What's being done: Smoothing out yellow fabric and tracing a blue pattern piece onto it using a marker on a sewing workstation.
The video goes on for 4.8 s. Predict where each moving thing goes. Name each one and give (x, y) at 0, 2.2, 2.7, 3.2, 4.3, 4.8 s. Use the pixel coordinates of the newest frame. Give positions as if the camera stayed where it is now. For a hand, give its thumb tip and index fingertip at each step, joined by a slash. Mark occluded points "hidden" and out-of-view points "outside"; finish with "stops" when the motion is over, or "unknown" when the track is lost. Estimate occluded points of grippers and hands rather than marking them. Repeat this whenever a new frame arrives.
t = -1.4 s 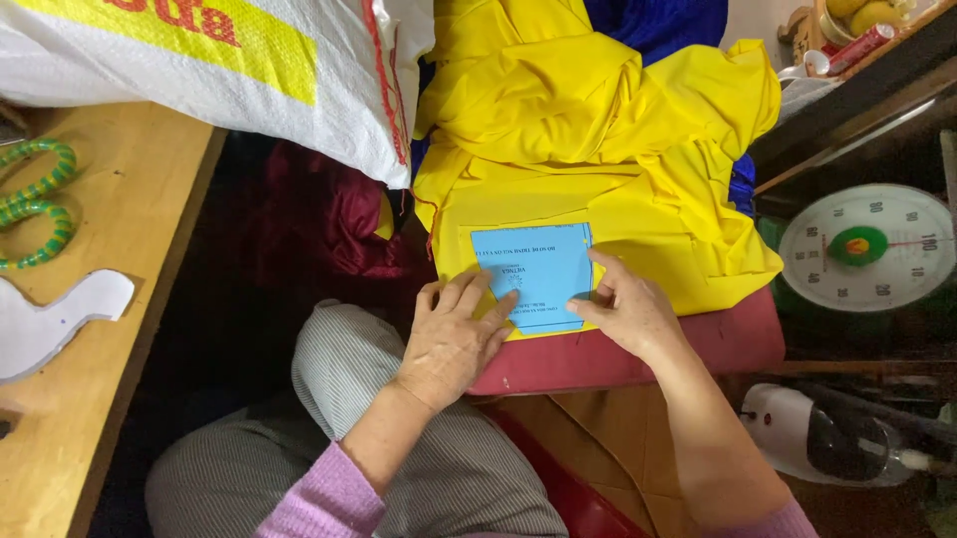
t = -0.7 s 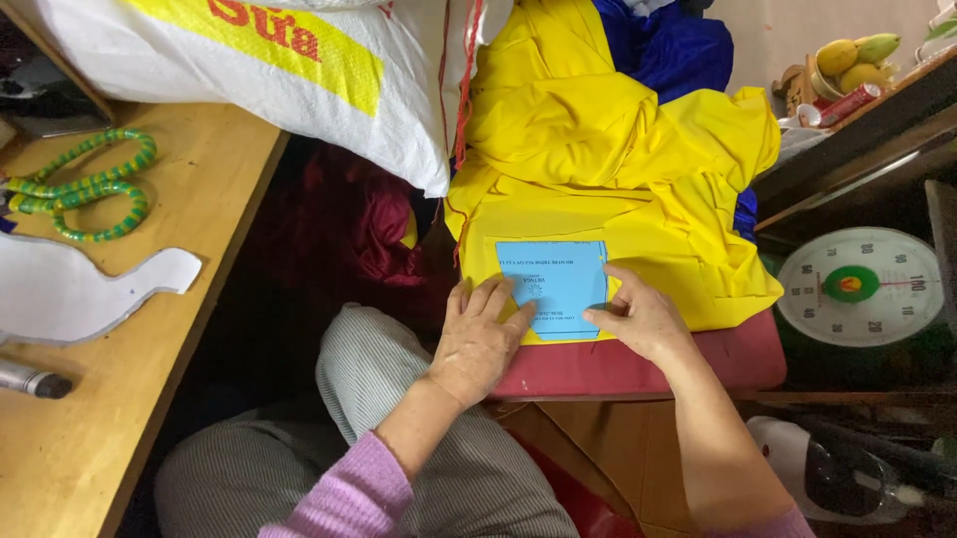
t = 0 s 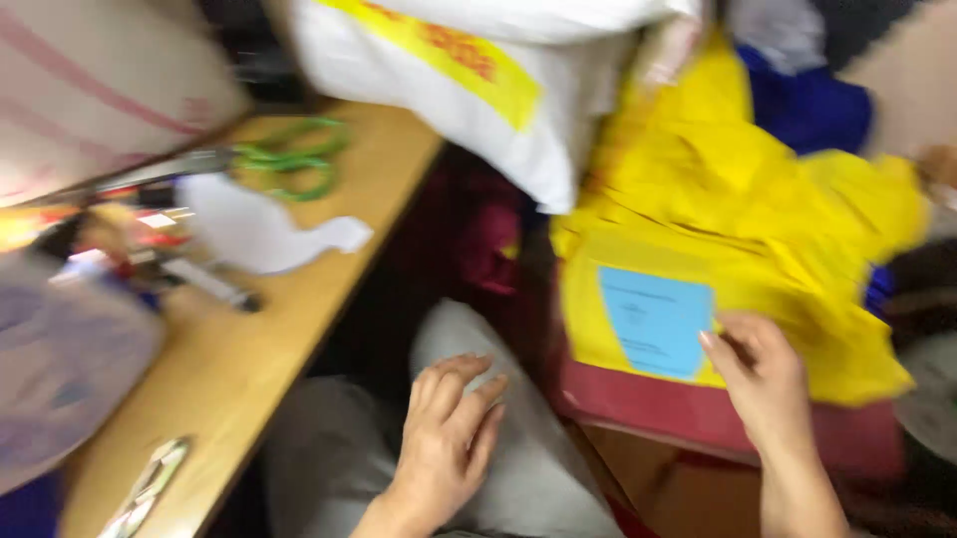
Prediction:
left hand: (495, 403)/(502, 379) (120, 479)/(128, 437) (139, 445)/(150, 412) (137, 418)/(144, 386) (196, 346)/(205, 297) (260, 284)/(263, 265)

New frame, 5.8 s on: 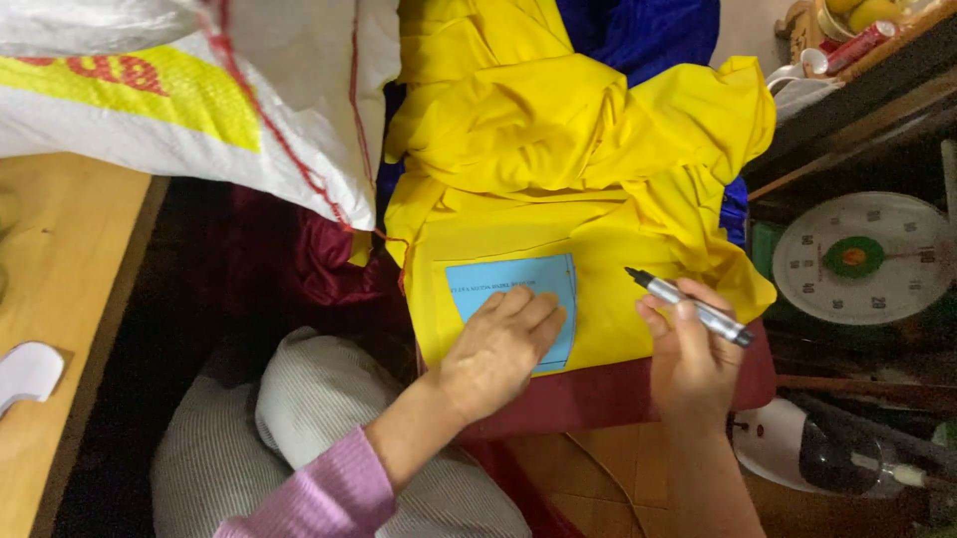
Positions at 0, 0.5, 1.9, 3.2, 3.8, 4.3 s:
silver marker with black ends: (691, 308) (659, 296) (595, 269) (487, 256) (506, 254) (529, 253)
left hand: (542, 323)/(561, 318) (550, 297)/(565, 287) (519, 320)/(519, 291) (504, 342)/(476, 293) stops
right hand: (677, 310)/(678, 284) (635, 286)/(645, 278) (577, 263)/(587, 255) (461, 266)/(475, 252) (482, 265)/(495, 251) (504, 264)/(520, 250)

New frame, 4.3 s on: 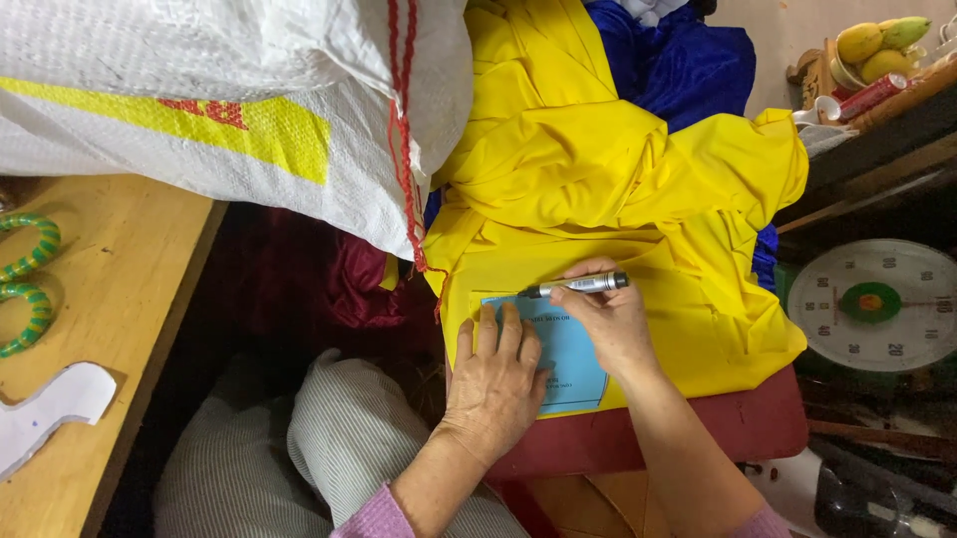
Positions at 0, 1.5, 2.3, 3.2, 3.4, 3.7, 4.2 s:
silver marker with black ends: (576, 285) (617, 284) (645, 286) (664, 287) (681, 291) (674, 296) (673, 296)
left hand: (547, 372)/(525, 324) (559, 380)/(586, 330) (565, 381)/(594, 339) (566, 370)/(611, 330) (562, 366)/(606, 326) stops
right hand: (551, 295)/(568, 282) (589, 289)/(606, 280) (617, 288)/(633, 276) (636, 287)/(653, 277) (652, 288)/(671, 279) (648, 295)/(666, 286) (645, 293)/(665, 284)

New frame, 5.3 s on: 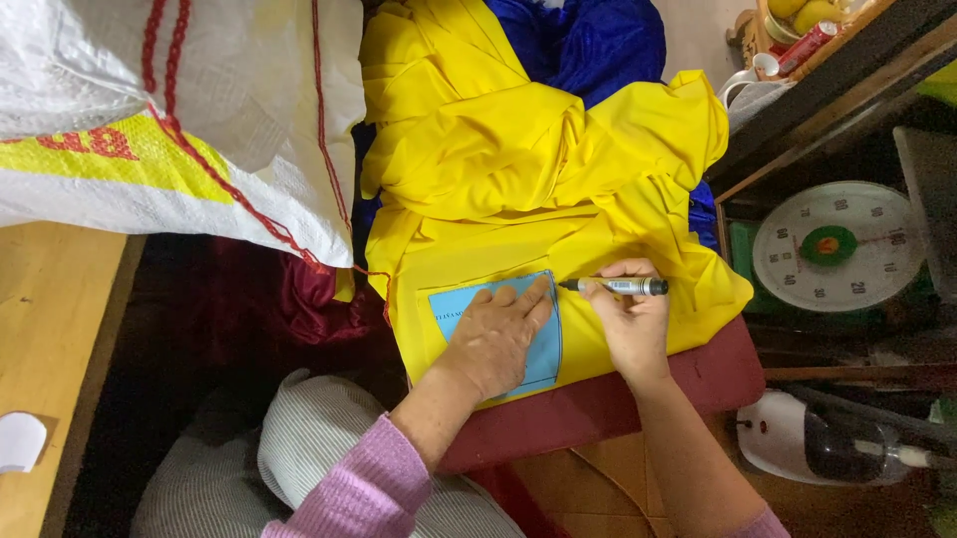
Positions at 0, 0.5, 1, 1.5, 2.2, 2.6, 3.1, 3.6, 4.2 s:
silver marker with black ends: (615, 285) (608, 292) (614, 306) (612, 322) (617, 343) (625, 324) (630, 325) (625, 334) (638, 326)
left hand: (508, 350)/(545, 305) (509, 349)/(547, 310) (514, 345)/(549, 314) (548, 362)/(548, 316) (548, 366)/(546, 317) (546, 369)/(546, 316) (567, 399)/(535, 312) (567, 401)/(534, 315) (565, 389)/(533, 312)
right hand: (588, 284)/(606, 275) (581, 293)/(600, 283) (585, 305)/(602, 295) (586, 322)/(602, 311) (589, 342)/(606, 334) (603, 320)/(618, 315) (607, 318)/(621, 312) (614, 332)/(621, 325) (633, 322)/(639, 317)

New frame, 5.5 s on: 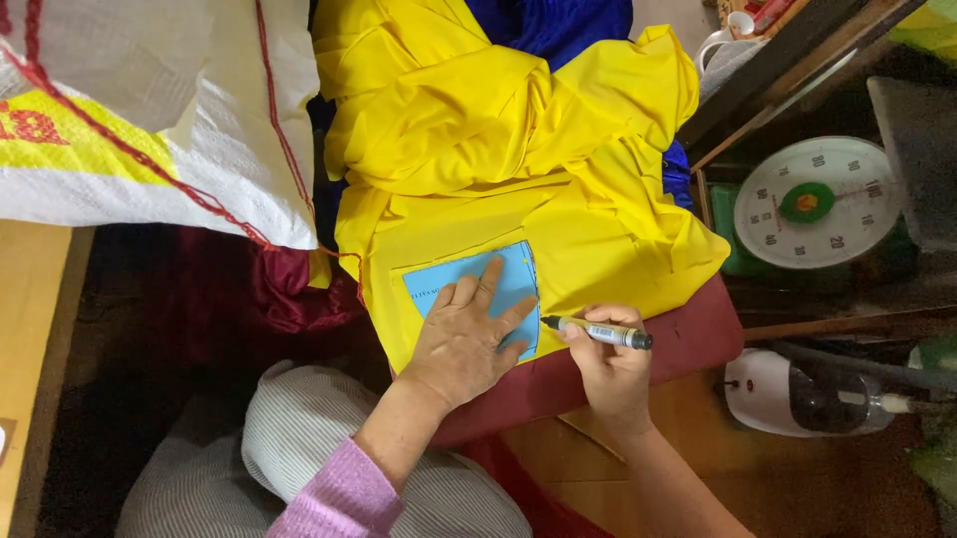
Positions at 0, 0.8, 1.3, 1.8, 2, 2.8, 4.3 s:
silver marker with black ends: (598, 330) (594, 336) (593, 343) (589, 353) (588, 354) (557, 367) (540, 370)
right hand: (565, 325)/(589, 317) (565, 330)/(586, 325) (564, 339)/(583, 334) (560, 352)/(578, 348) (560, 353)/(577, 349) (528, 369)/(543, 360) (509, 371)/(525, 361)

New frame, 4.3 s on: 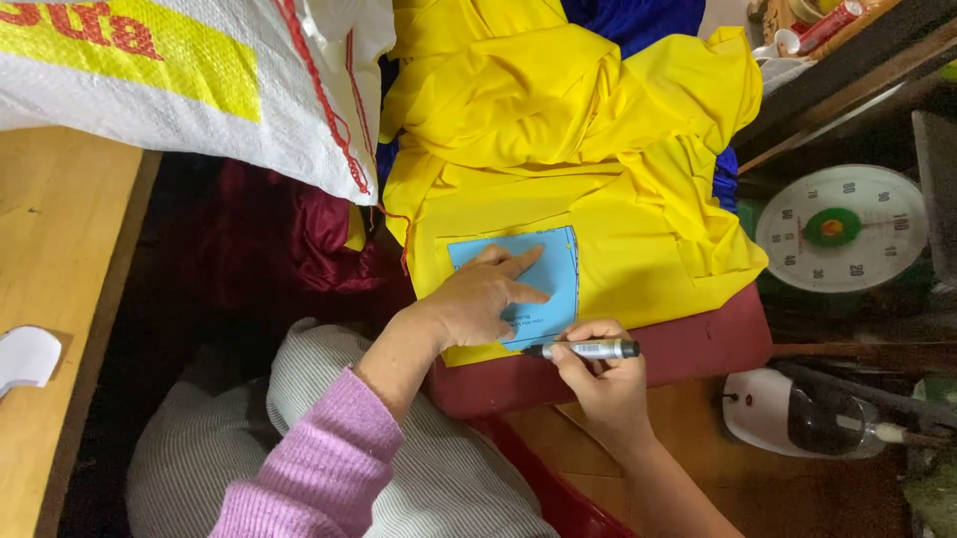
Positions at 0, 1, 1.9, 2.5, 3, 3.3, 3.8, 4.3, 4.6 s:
silver marker with black ends: (583, 350) (546, 349) (562, 344) (535, 334) (548, 340) (547, 343) (565, 336) (609, 263) (597, 258)
left hand: (506, 335)/(547, 302) (493, 318)/(537, 296) (494, 319)/(535, 297) (476, 306)/(539, 275) (480, 305)/(538, 275) (481, 303)/(540, 276) (479, 301)/(538, 279) (506, 319)/(539, 303) (542, 349)/(552, 298)
right hand: (551, 347)/(569, 340) (509, 349)/(532, 342) (527, 344)/(547, 334) (503, 335)/(523, 325) (515, 339)/(534, 332) (512, 342)/(529, 335) (535, 331)/(553, 328) (601, 257)/(602, 247) (582, 254)/(588, 243)

